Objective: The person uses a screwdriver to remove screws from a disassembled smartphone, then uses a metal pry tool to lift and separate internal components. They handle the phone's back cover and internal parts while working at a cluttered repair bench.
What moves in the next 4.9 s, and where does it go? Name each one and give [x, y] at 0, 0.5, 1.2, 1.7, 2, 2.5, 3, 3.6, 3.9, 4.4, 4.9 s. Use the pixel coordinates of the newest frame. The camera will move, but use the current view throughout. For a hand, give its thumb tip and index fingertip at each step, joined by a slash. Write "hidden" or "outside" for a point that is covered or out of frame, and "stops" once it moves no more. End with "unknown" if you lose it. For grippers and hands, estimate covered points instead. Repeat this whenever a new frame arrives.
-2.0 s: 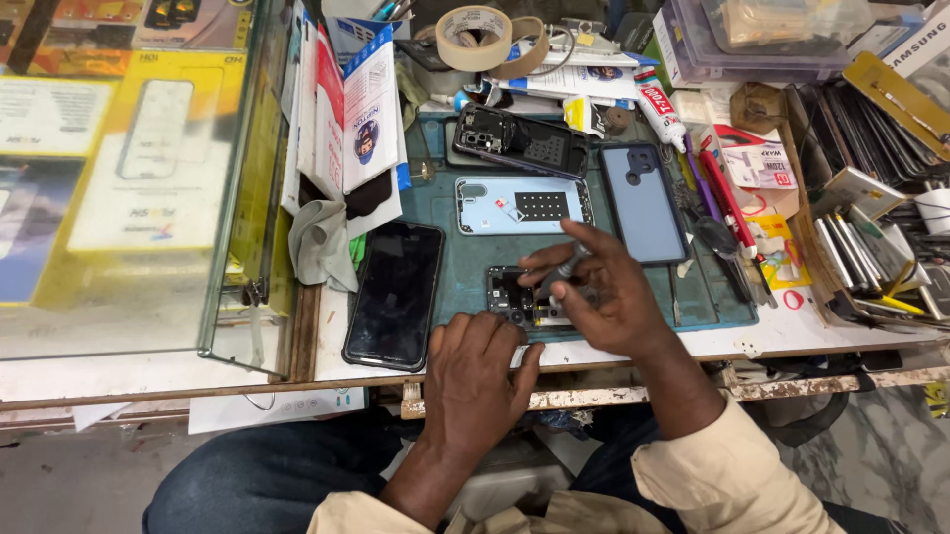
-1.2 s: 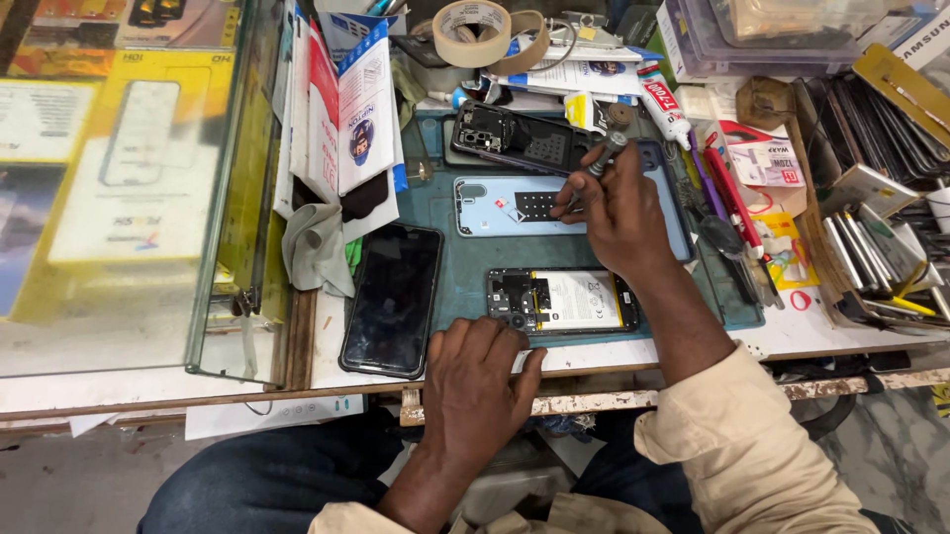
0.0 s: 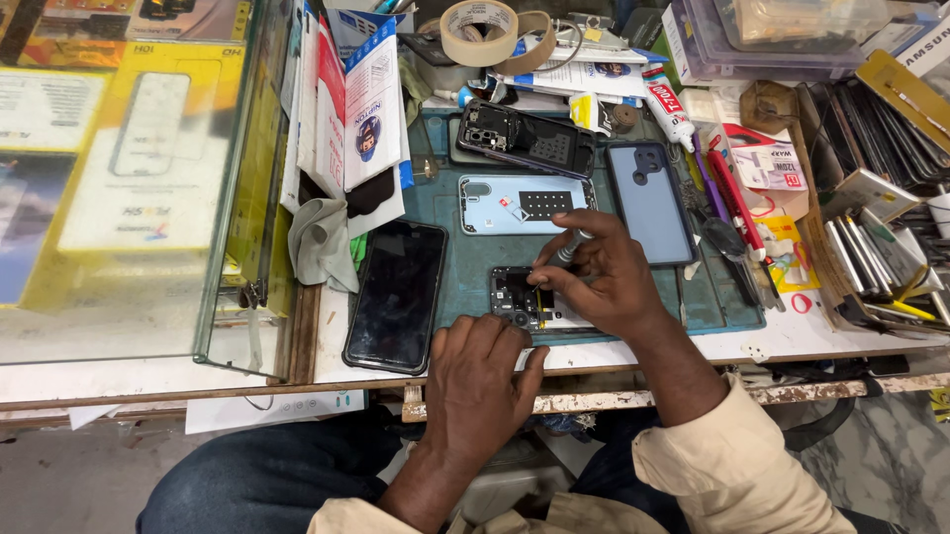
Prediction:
grey precision screwdriver: [560, 260] [563, 265] [563, 259] [566, 257] [570, 256] [569, 255] [568, 253] [576, 252] [610, 202] [615, 187] [558, 245]
right hand: [541, 272]/[557, 216] [550, 281]/[553, 234] [552, 267]/[557, 204] [541, 289]/[556, 213] [559, 267]/[562, 213] [563, 268]/[558, 215] [569, 272]/[557, 213] [567, 264]/[589, 188] [588, 207]/[602, 182] [612, 181]/[618, 175] [547, 257]/[566, 199]

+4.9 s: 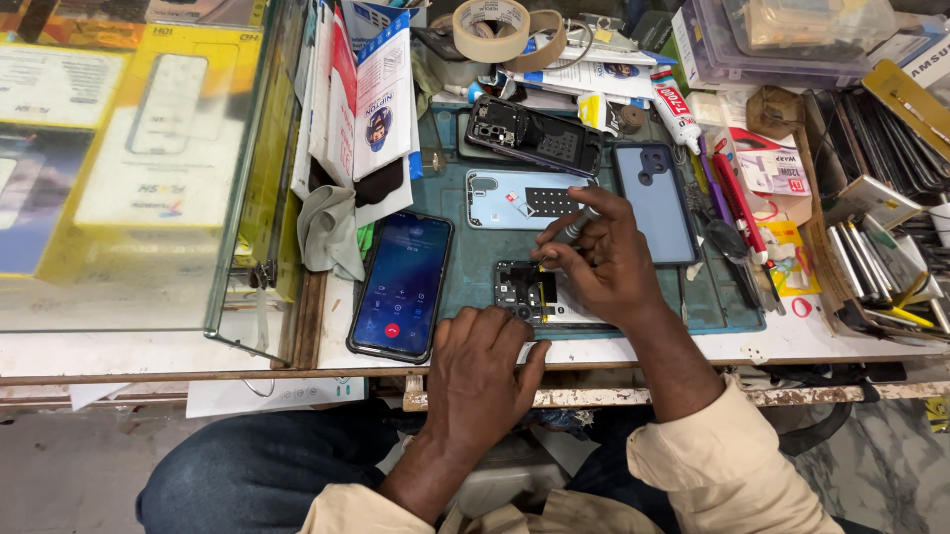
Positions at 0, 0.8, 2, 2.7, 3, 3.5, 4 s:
grey precision screwdriver: [564, 237] [567, 241] [569, 237] [569, 235] [573, 234] [571, 235] [585, 216]
right hand: [553, 249]/[574, 192] [557, 251]/[561, 209] [586, 249]/[565, 195] [590, 248]/[566, 187] [592, 249]/[567, 188] [563, 251]/[561, 196] [574, 232]/[625, 152]

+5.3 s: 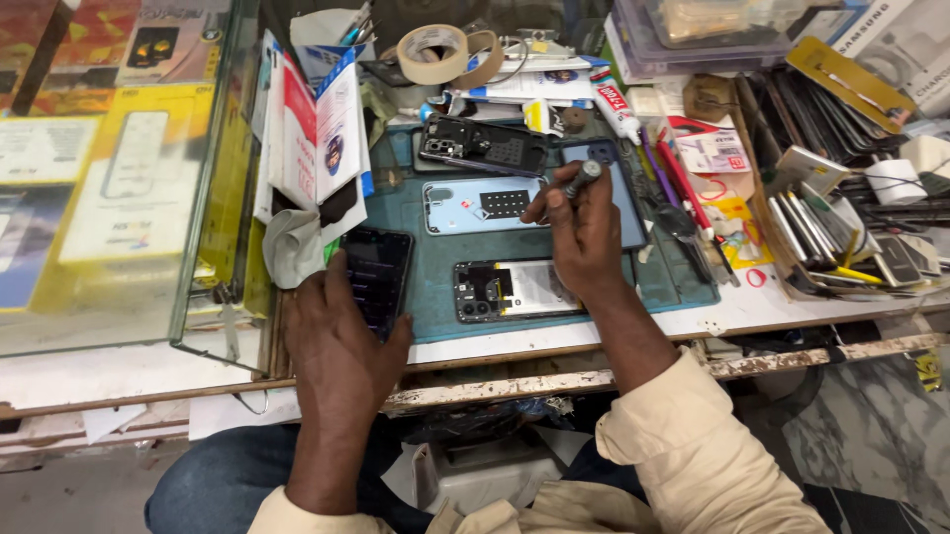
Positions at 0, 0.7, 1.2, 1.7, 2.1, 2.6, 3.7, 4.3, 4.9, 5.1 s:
grey precision screwdriver: [570, 190] [629, 229] outside [948, 75] [701, 130] [490, 203] [464, 231] [466, 225] [472, 223] [485, 219]
black smartphone in a dark case: [371, 285] [537, 210] [867, 100] stops
left hand: [402, 320]/[336, 254] [598, 290]/[527, 167] [490, 321]/[451, 243] [472, 313]/[433, 250] [475, 319]/[428, 249] [476, 337]/[440, 264] [462, 319]/[430, 258] [467, 317]/[436, 253] [465, 329]/[447, 257] [481, 332]/[447, 260]
right hand: [553, 192]/[557, 177] [584, 229]/[576, 222] [919, 64]/[916, 76] [912, 51]/[934, 32] [680, 147]/[705, 110] [480, 227]/[491, 153] [451, 245]/[450, 195] [461, 238]/[448, 195] [474, 232]/[453, 185] [469, 236]/[463, 183]

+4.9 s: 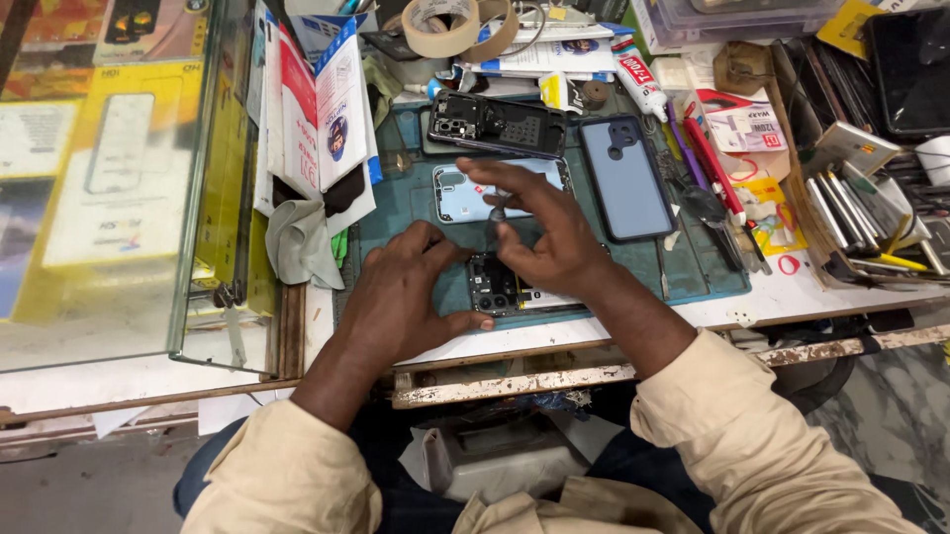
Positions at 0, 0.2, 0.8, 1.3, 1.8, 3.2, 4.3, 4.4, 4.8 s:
grey precision screwdriver: [496, 218] [511, 213] [506, 209] [509, 216] [504, 225] [501, 224] [501, 219] [500, 214] [558, 163]
left hand: [488, 332]/[466, 253] [505, 335]/[466, 257] [511, 327]/[469, 244] [515, 338]/[475, 242] [510, 343]/[469, 252] [506, 338]/[459, 254] stops
right hand: [498, 227]/[475, 175] [492, 232]/[487, 173] [510, 224]/[485, 166] [504, 234]/[488, 174] [510, 242]/[486, 183] [509, 238]/[481, 187] [490, 237]/[485, 168] [497, 232]/[488, 159] [537, 172]/[561, 109]

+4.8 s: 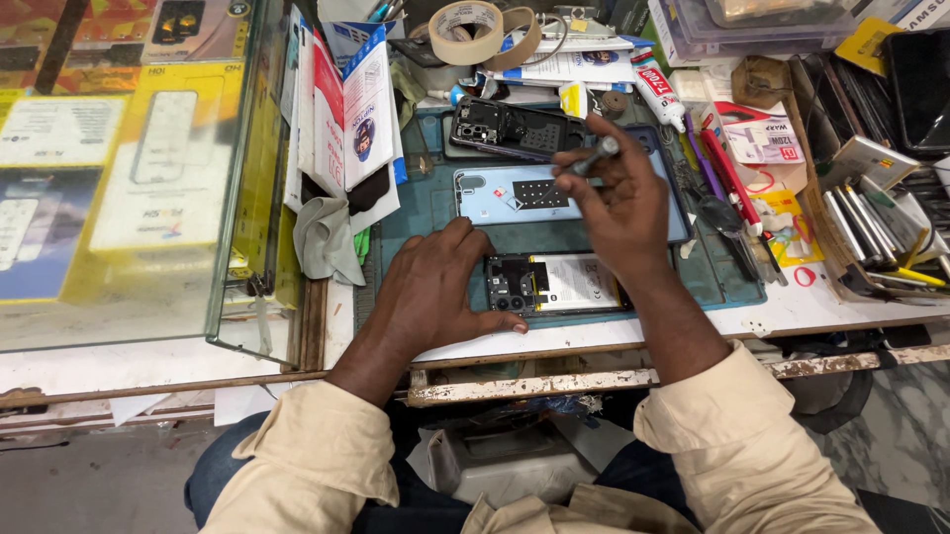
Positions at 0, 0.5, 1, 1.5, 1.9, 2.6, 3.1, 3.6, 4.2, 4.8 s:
grey precision screwdriver: [582, 166] [596, 160] [553, 193] [519, 235] [523, 258] [511, 287] [520, 283] [524, 274] stops
left hand: [522, 337]/[481, 255] [519, 339]/[479, 256] [495, 333]/[484, 255] [489, 332]/[475, 261] [488, 331]/[474, 261] [481, 323]/[479, 257] [491, 324]/[485, 257] [492, 322]/[482, 258] [497, 323]/[485, 258] [501, 320]/[494, 255]
right hand: [561, 174]/[587, 113] [582, 145]/[595, 143] [529, 204]/[547, 162] [506, 254]/[511, 194] [510, 284]/[506, 214] [498, 312]/[496, 267] [508, 303]/[499, 263] [519, 294]/[503, 259] [508, 299]/[492, 253] [508, 295]/[493, 248]

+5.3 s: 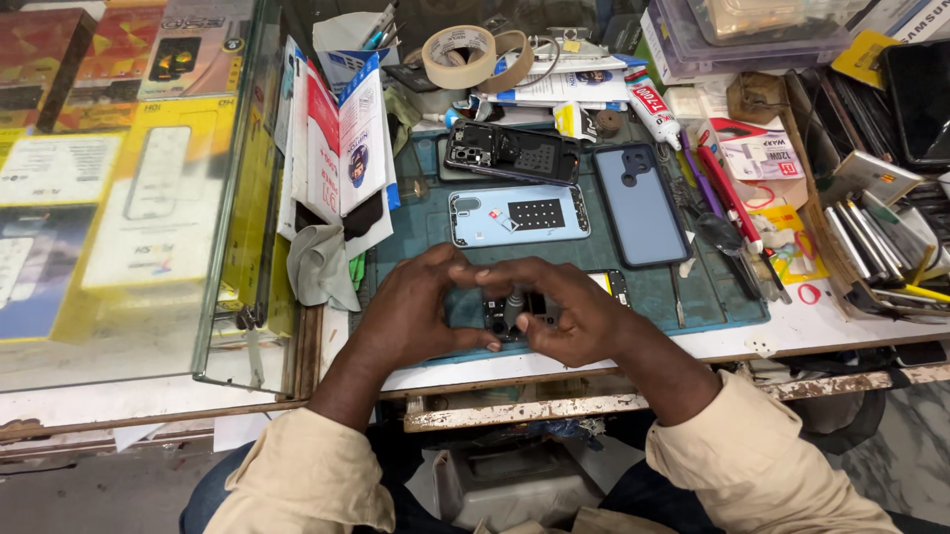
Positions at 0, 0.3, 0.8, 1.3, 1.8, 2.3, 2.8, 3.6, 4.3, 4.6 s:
grey precision screwdriver: [512, 309] [513, 308] [514, 308] [513, 307] [513, 298] [574, 201] [587, 182] [509, 267] [503, 279] [502, 278]
left hand: [494, 352]/[482, 288] [494, 351]/[481, 276] [493, 351]/[480, 280] [491, 350]/[478, 281] [487, 353]/[472, 290] [490, 352]/[479, 277] [491, 347]/[479, 271] [484, 350]/[473, 276] [487, 347]/[478, 269] [489, 349]/[474, 276]
right hand: [514, 321]/[488, 279] [520, 321]/[485, 288] [521, 320]/[486, 290] [515, 318]/[483, 288] [513, 318]/[491, 240] [558, 212]/[568, 172] [570, 175]/[579, 172] [502, 281]/[495, 227] [493, 295]/[485, 246] [497, 290]/[484, 241]

